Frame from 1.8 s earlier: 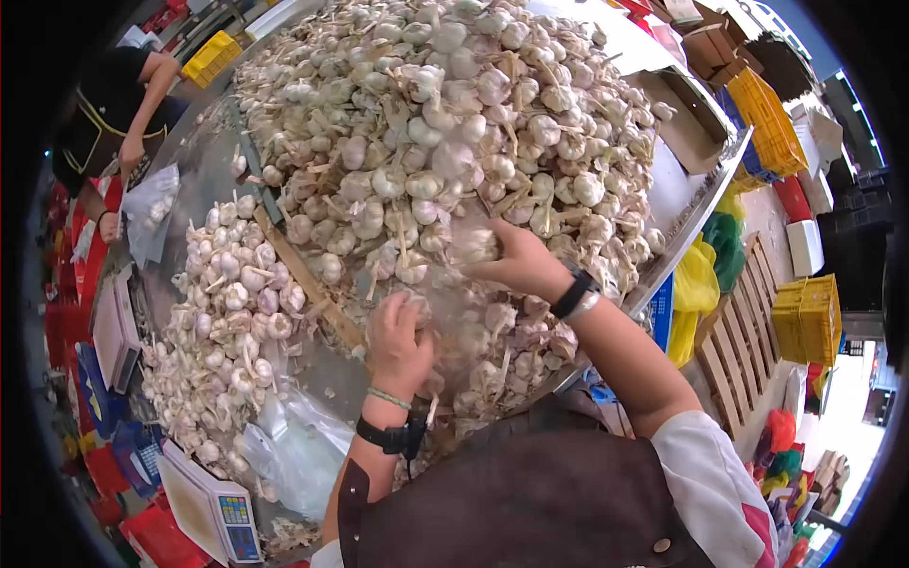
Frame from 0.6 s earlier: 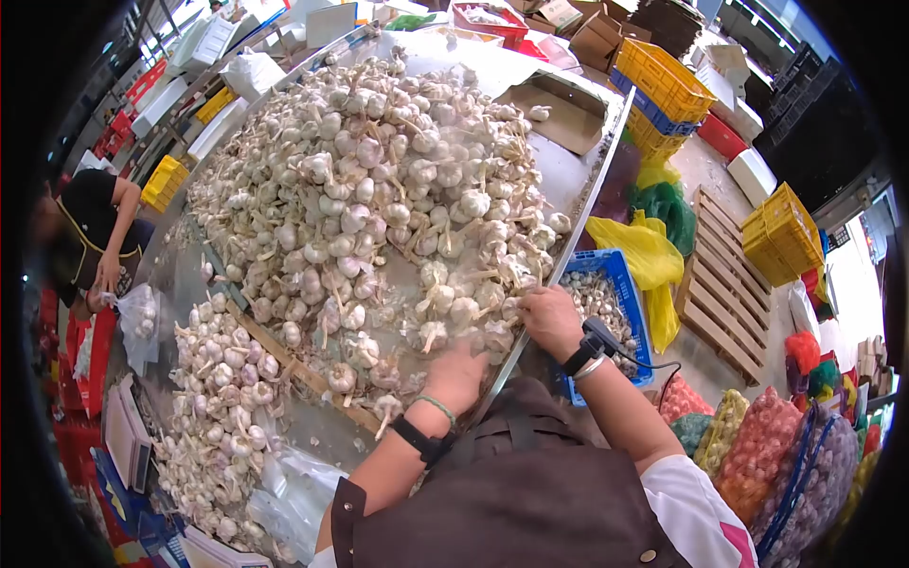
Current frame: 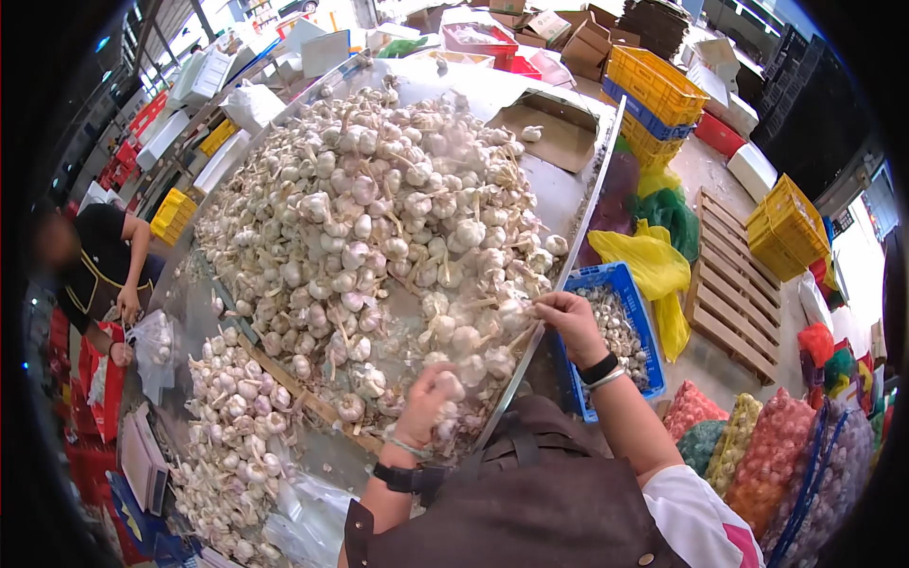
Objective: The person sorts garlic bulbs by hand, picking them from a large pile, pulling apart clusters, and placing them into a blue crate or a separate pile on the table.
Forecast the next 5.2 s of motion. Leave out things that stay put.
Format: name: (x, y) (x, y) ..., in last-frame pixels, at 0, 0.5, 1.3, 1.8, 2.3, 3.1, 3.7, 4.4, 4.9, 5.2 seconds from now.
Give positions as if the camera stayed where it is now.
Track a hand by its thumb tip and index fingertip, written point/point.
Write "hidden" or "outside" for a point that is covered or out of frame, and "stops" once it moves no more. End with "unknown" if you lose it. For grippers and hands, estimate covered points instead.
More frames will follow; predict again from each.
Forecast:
white garlic bulb: (514, 315) (531, 331) hidden hidden hidden hidden hidden hidden hidden hidden
pinkish garlic bulb: (447, 386) (483, 406) (363, 420) (344, 440) (369, 426) (380, 445) (206, 430) hidden hidden hidden
garlic bulb with stem: (445, 422) (464, 429) (369, 446) (351, 467) (367, 455) (373, 469) hidden hidden hidden hidden
white garlic bulb: hidden hidden hidden (482, 360) (438, 374) (485, 363) hidden hidden hidden hidden
white garlic bulb with stem: hidden hidden hidden hidden hidden (431, 347) (430, 349) (389, 361) (417, 390) (428, 397)
white garlic bulb: hidden hidden hidden hidden hidden hidden (378, 404) (365, 396) (380, 399) (409, 395)
left hand: (451, 387)/(454, 372) (450, 377)/(479, 393) (336, 414)/(360, 401) (329, 451)/(341, 430) (345, 440)/(360, 410) (365, 436)/(384, 432) (205, 423)/(197, 426) (364, 406)/(363, 381) (387, 412)/(376, 387) (427, 404)/(397, 371)
right hand: (535, 311)/(533, 309) (548, 328)/(527, 313) (571, 314)/(561, 306) (493, 370)/(488, 349) (446, 367)/(421, 346) (481, 387)/(466, 354) (446, 362)/(434, 343) (411, 369)/(394, 355) (416, 373)/(414, 386) (425, 381)/(415, 380)

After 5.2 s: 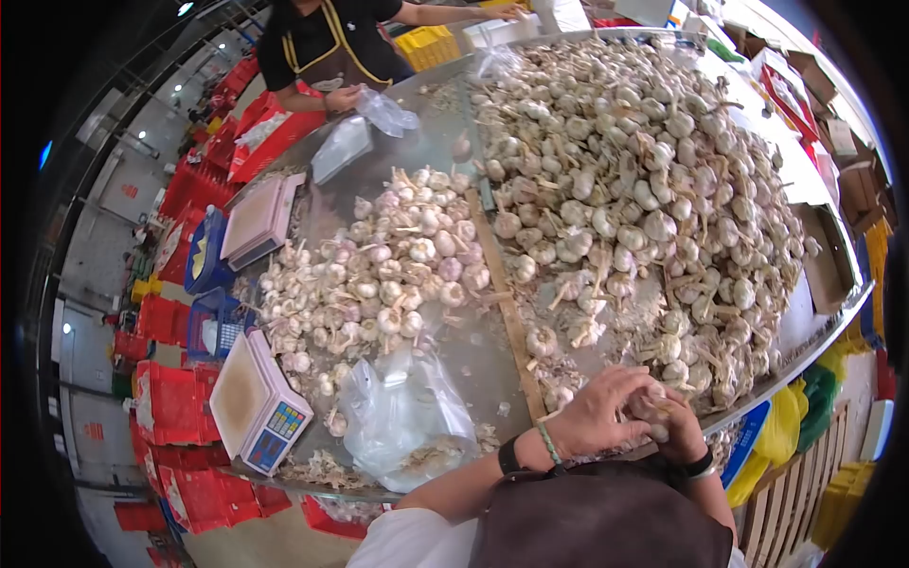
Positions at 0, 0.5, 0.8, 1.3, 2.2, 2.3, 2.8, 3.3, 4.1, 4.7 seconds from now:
white garlic bulb with stem: (656, 420) (740, 463) (598, 441) hidden hidden hidden hidden hidden hidden hidden
left hand: (643, 420)/(647, 373) (607, 401)/(608, 391) (607, 399)/(628, 404) (445, 327)/(424, 293) (393, 224)/(385, 203) (461, 271)/(467, 244) (410, 235)/(409, 212) (498, 309)/(497, 283) (577, 349)/(577, 329) (522, 318)/(553, 308)
right hand: (655, 399)/(640, 385) (769, 444)/(752, 420) (586, 472)/(620, 391) (629, 427)/(638, 414) (638, 420)/(640, 409) (637, 419)/(638, 409) (637, 416)/(637, 406) (635, 419)/(638, 417) (631, 437)/(638, 432) (620, 296)/(616, 280)

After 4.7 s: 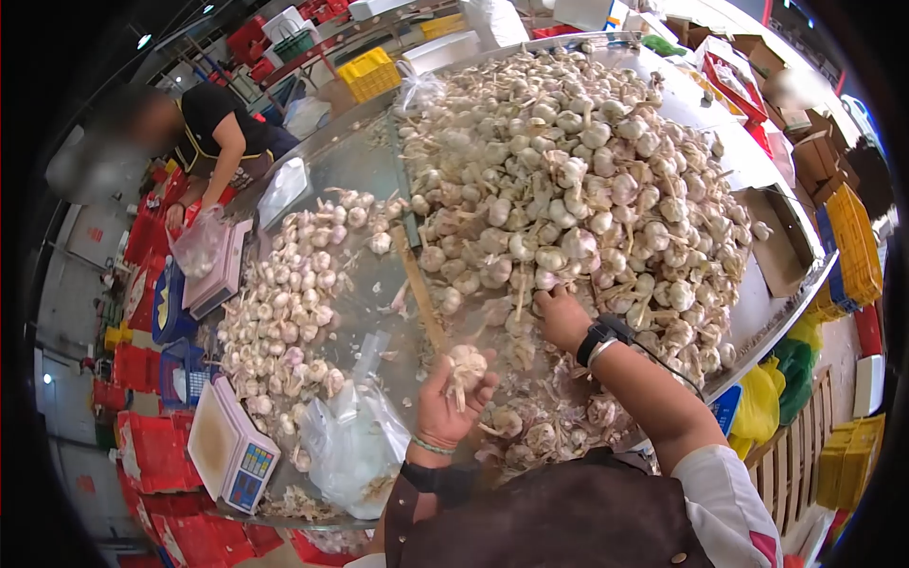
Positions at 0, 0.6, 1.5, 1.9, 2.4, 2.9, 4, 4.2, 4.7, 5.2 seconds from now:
round beige garlic bulb: (464, 366) (503, 409) (490, 413) (483, 415) (490, 421) (496, 426) hidden hidden hidden hidden
pinkish garlic bulb: hidden (509, 379) (494, 406) (496, 387) (509, 396) (521, 405) hidden hidden hidden hidden
white garlic bulb with stem: hidden hidden hidden (600, 225) (517, 397) (490, 398) hidden hidden hidden hidden
pinkish garlic bulb: hidden hidden hidden hidden hidden hidden (553, 351) (571, 341) (573, 356) (575, 370)
white garlic bulb with stem: hidden hidden hidden hidden hidden hidden hidden (486, 309) (455, 347) (470, 367)
white garlic bulb: hidden hidden hidden hidden hidden hidden (544, 297) (544, 297) (517, 321) (559, 344)
left hand: (436, 355)/(467, 340) (478, 379)/(526, 377) (459, 384)/(505, 386) (469, 391)/(492, 368) (486, 372)/(536, 388) (471, 381)/(515, 384) (498, 322)/(502, 300) (496, 317)/(493, 298) (437, 329)/(458, 326) (530, 337)/(523, 308)
right hand: (545, 317)/(541, 301) (554, 276)/(555, 248) (561, 315)/(561, 293) (585, 230)/(609, 208) (530, 405)/(520, 368) (541, 332)/(551, 312) (556, 369)/(550, 351) (582, 342)/(562, 333) (511, 371)/(512, 341) (587, 319)/(550, 330)

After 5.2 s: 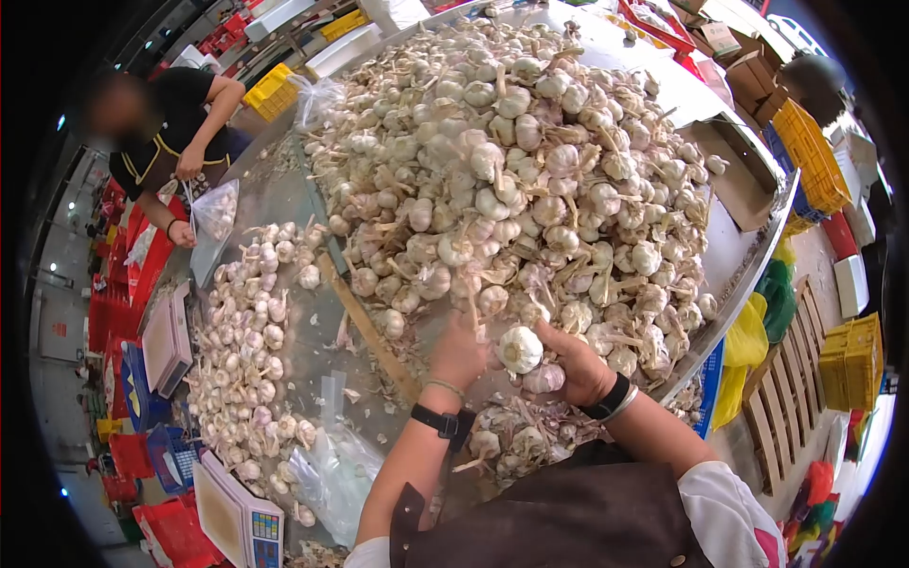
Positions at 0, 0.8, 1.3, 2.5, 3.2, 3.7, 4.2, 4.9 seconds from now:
white garlic bulb with stem: (428, 402) (466, 430) (425, 451) hidden hidden hidden hidden hidden
white garlic bulb: (520, 349) (530, 351) (435, 338) hidden hidden hidden hidden hidden
beige garlic bulb: hidden (466, 390) (418, 414) hidden hidden hidden hidden hidden
garlic bulb with long stem: hidden hidden hidden hidden (499, 436) (488, 436) (524, 427) (441, 412)
beige garlic bulb: hidden hidden hidden hidden hidden (598, 383) (635, 384) hidden
left hand: (488, 343)/(473, 313) (442, 372)/(483, 377) (398, 405)/(427, 397) (500, 453)/(508, 420) (478, 376)/(473, 365) (503, 452)/(497, 435) (492, 414)/(522, 389) (409, 399)/(442, 389)
right hand: (544, 319)/(505, 339) (542, 339)/(520, 327) (434, 359)/(428, 334) (738, 391)/(726, 385) (602, 386)/(591, 371) (609, 395)/(601, 368) (662, 376)/(619, 354) (564, 391)/(569, 344)

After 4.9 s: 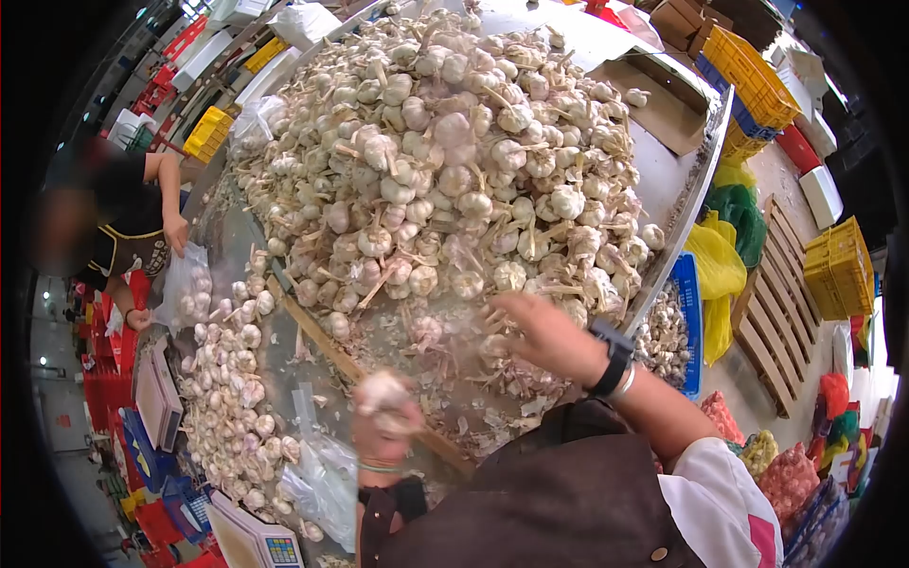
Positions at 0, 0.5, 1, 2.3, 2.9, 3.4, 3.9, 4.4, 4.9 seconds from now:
white garlic bulb with stem: hidden hidden hidden (592, 285) (578, 325) (467, 373) (470, 386) (503, 408) hidden
beige garlic bulb: hidden hidden hidden hidden (436, 359) (445, 381) (448, 390) hidden hidden
white garlic bulb: hidden hidden hidden hidden hidden hidden (529, 369) (542, 346) (460, 385)
small white garlic bulb: hidden hidden hidden hidden hidden hidden hidden (569, 376) (473, 425)
left hand: (352, 388)/(383, 374) (444, 344)/(439, 321) (361, 334)/(421, 312) (433, 355)/(424, 334) (413, 335)/(440, 327) (476, 397)/(462, 350) (486, 408)/(471, 366) (503, 404)/(508, 381) (428, 368)/(474, 360)
right hand: (496, 351)/(491, 303) (538, 317)/(530, 298) (566, 264)/(518, 274) (582, 330)/(567, 312) (591, 329)/(560, 305) (540, 381)/(531, 372) (542, 375)/(541, 353) (565, 356)/(536, 324) (478, 438)/(458, 392)

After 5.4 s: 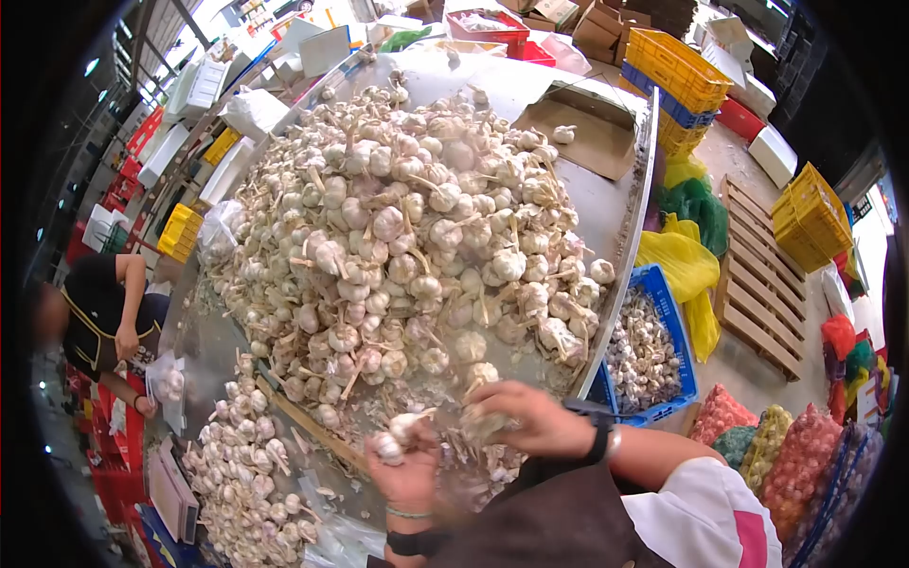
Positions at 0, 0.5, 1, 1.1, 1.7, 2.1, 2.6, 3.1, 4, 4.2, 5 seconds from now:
small white garlic bulb: (386, 447) (266, 427) hidden hidden hidden hidden hidden hidden hidden hidden hidden
small garlic bulb with stem: hidden hidden hidden hidden hidden hidden (559, 296) (682, 317) hidden hidden hidden
white garlic bulb: hidden hidden hidden hidden hidden hidden hidden hidden (474, 349) (538, 372) hidden
left hand: (365, 432)/(395, 419) (280, 428)/(263, 422) (495, 417)/(484, 380) (492, 421)/(480, 384) (476, 434)/(451, 402) (491, 424)/(475, 395) (442, 416)/(423, 397) (498, 320)/(486, 280) (495, 363)/(464, 342) (576, 419)/(557, 389) (532, 346)/(529, 325)
right hand: (491, 441)/(474, 413) (625, 294)/(637, 249) (491, 328)/(487, 269) (486, 350)/(470, 298) (532, 201)/(537, 158) (546, 252)/(542, 231) (556, 305)/(556, 293) (696, 315)/(680, 313) (668, 354)/(659, 349) (651, 367)/(627, 365) (682, 301)/(662, 299)

